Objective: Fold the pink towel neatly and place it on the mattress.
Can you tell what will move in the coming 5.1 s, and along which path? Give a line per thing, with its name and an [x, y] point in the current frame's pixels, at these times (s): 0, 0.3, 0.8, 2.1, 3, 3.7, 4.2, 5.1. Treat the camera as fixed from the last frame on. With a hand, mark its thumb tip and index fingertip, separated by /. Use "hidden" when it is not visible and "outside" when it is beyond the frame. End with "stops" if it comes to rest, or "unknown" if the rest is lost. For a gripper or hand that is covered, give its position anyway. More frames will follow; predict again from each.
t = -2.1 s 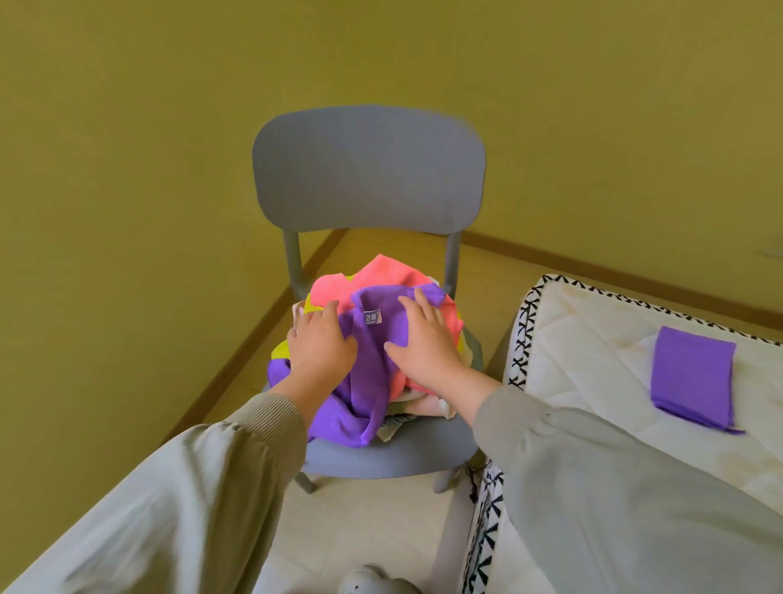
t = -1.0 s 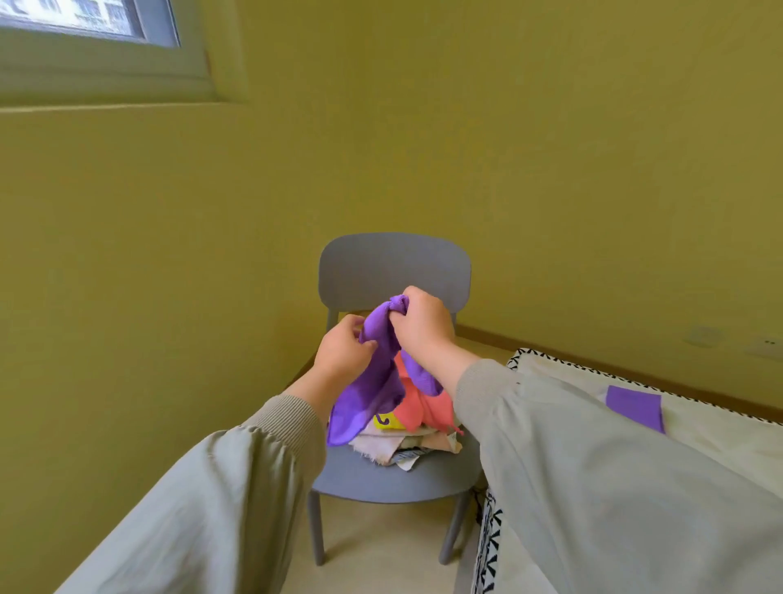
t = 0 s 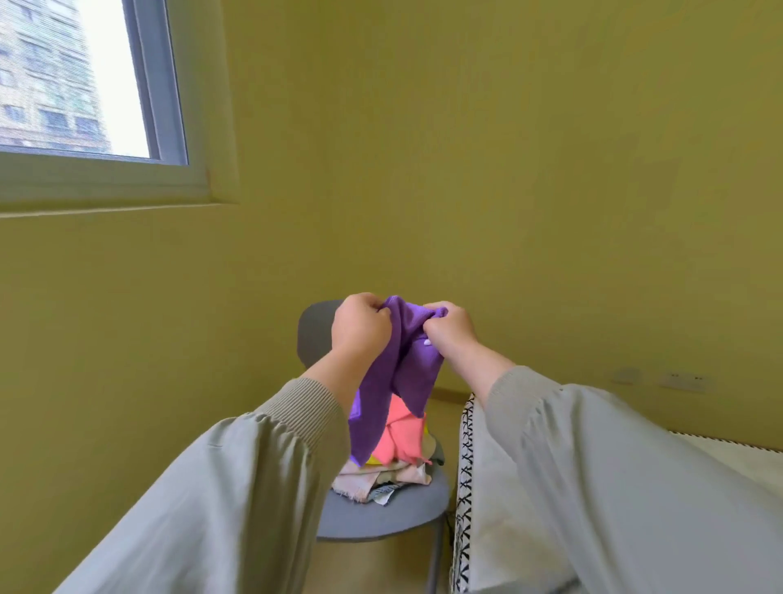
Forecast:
purple towel: [393, 365] [446, 412] [485, 430] [452, 476] [459, 486] [461, 441] [479, 412] [521, 511]
left hand: [381, 308]/[388, 312] [444, 328]/[453, 342] [493, 329]/[506, 332] [451, 350]/[447, 352] [439, 356]/[431, 366] [368, 391]/[370, 388] [392, 349]/[399, 359] [451, 422]/[460, 419]
right hand: [434, 326]/[417, 314] [474, 350]/[470, 347] [515, 382]/[504, 375] [463, 394]/[461, 391] [464, 376]/[443, 367] [515, 328]/[529, 346] [578, 328]/[577, 347] [579, 434]/[579, 444]

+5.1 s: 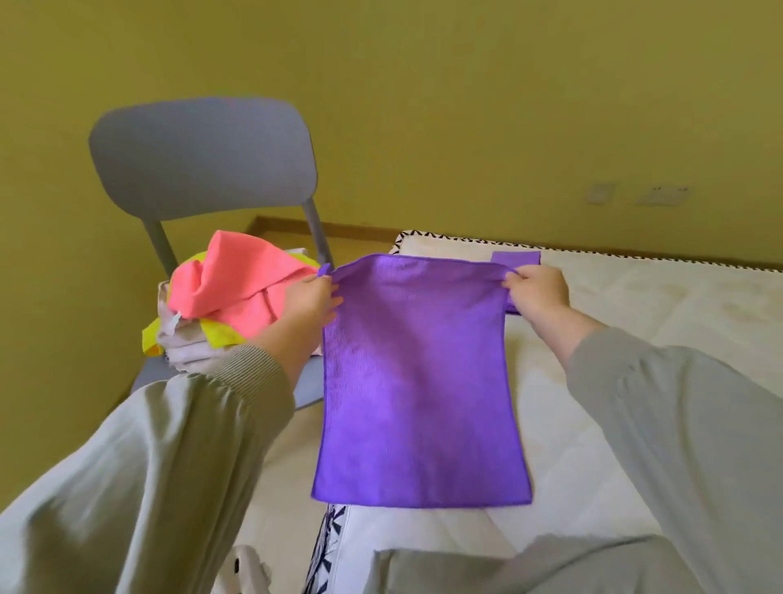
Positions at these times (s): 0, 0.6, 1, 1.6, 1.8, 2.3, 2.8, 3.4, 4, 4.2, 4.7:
purple towel: [420, 382] [434, 359] [433, 373] [431, 379] [432, 380] [436, 390] stops
left hand: [328, 280]/[337, 276] [358, 316]/[363, 314] [344, 411]/[355, 391] [344, 412]/[338, 401] [348, 422]/[342, 417] [356, 416]/[341, 380] [407, 391]/[397, 362] [405, 392]/[399, 363] [444, 368]/[438, 340] [406, 360]/[395, 331] [445, 401]/[431, 367]
right hand: [512, 277]/[508, 291] [518, 308]/[517, 312] [520, 408]/[522, 396] [525, 420]/[533, 422] [530, 423]/[533, 428] [534, 412]/[539, 414] [422, 384]/[429, 354] [440, 368]/[449, 339] [481, 367]/[492, 345] [481, 365]/[491, 342] [501, 368]/[518, 375]

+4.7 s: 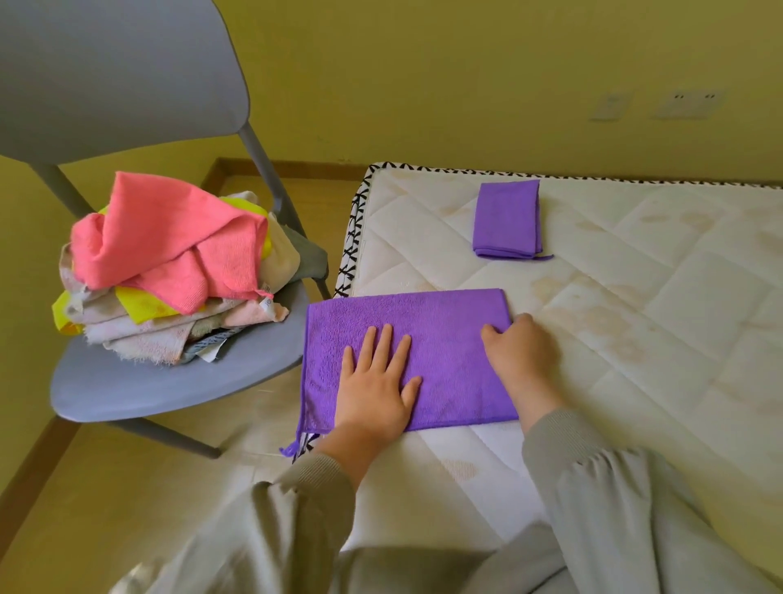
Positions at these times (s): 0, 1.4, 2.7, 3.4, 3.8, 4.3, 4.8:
purple towel: [410, 358] [380, 345] [428, 401] [426, 341] [422, 346] stops
left hand: [420, 371]/[406, 328] [348, 249]/[330, 280] [350, 300]/[368, 302] [365, 325]/[373, 320] [359, 359]/[346, 331] [365, 364]/[362, 359] [358, 388]/[354, 368]
right hand: [490, 324]/[511, 330] [470, 332]/[480, 344] [490, 299]/[488, 308] [485, 324]/[479, 318] [480, 358]/[486, 349] [493, 358]/[495, 357] [494, 384]/[502, 384]

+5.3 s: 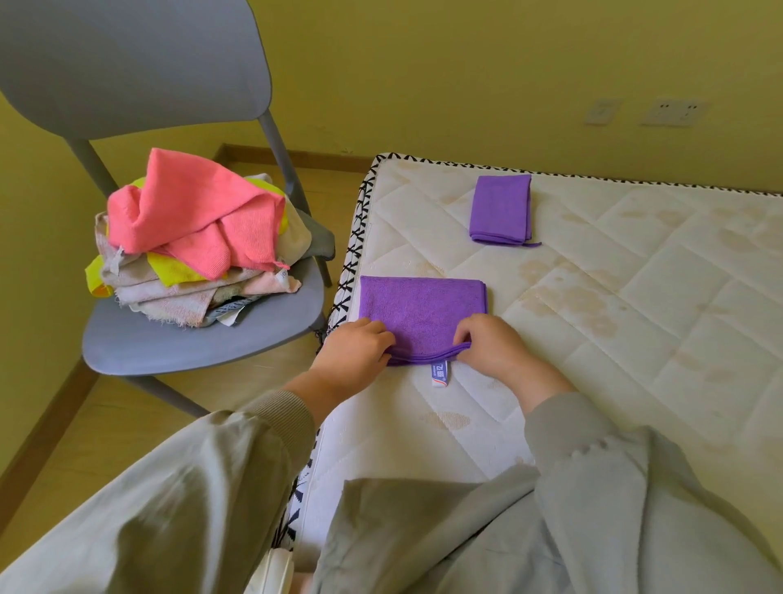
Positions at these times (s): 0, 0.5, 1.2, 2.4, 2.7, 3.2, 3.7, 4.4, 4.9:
purple towel: [423, 318] [422, 318] [422, 316] [419, 325] [422, 327] [425, 325] [419, 312] [401, 332] [400, 330]
left hand: [380, 360]/[382, 351] [373, 350]/[375, 350] [370, 335]/[373, 341] [404, 309]/[400, 278] [405, 311]/[398, 282] [400, 311]/[388, 282] [402, 309]/[379, 247] [378, 319]/[372, 315] [421, 349]/[415, 310]
right hand: [466, 351]/[455, 347] [481, 332]/[477, 321] [472, 315]/[472, 305] [422, 308]/[428, 282] [447, 313]/[459, 284] [469, 302]/[475, 311] [447, 282]/[450, 280] [470, 256]/[476, 231] [453, 302]/[463, 327]

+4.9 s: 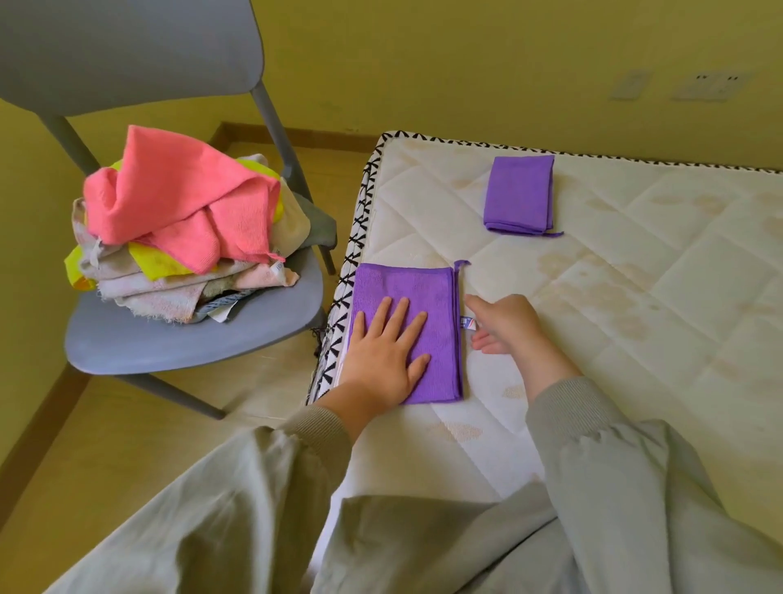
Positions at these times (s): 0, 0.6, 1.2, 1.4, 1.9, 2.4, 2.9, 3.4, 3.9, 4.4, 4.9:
purple towel: [406, 331] [406, 332] [405, 331] [406, 327] [414, 304] [414, 328] [415, 334] [409, 335] [416, 339] stops
left hand: [430, 352]/[422, 308] [357, 312]/[355, 303] [360, 315]/[353, 309] [359, 315]/[353, 307] [368, 297]/[377, 290] [374, 293]/[376, 302] [381, 305]/[362, 310] [353, 350]/[355, 311] [411, 321]/[408, 287] [428, 346]/[424, 301] [421, 351]/[414, 304]
right hand: [465, 299]/[476, 327] [441, 315]/[452, 319] [445, 314]/[450, 313] [447, 315]/[452, 308] [459, 304]/[467, 292] [452, 298]/[446, 296] [451, 320]/[456, 318] [454, 345]/[455, 339] [451, 345]/[450, 347] [453, 308]/[450, 311] [446, 332]/[441, 329]

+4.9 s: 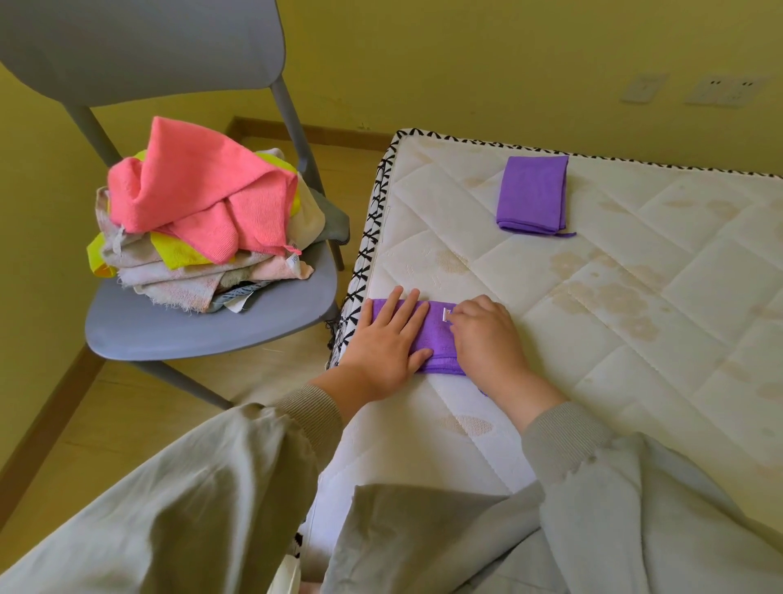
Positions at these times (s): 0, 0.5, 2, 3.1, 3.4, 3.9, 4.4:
purple towel: [425, 336] [419, 336] [481, 215] [537, 179] stops
left hand: [432, 345]/[426, 298] [395, 363]/[408, 314] [442, 266]/[432, 229] [456, 240]/[451, 208] [455, 240]/[451, 208] [455, 239]/[451, 208] [428, 288]/[422, 254]
right hand: [457, 327]/[452, 324] [430, 361]/[435, 309] [486, 243]/[485, 226] [546, 199]/[545, 194] [541, 155]/[547, 125] [516, 183]/[529, 161] [463, 291]/[471, 279]

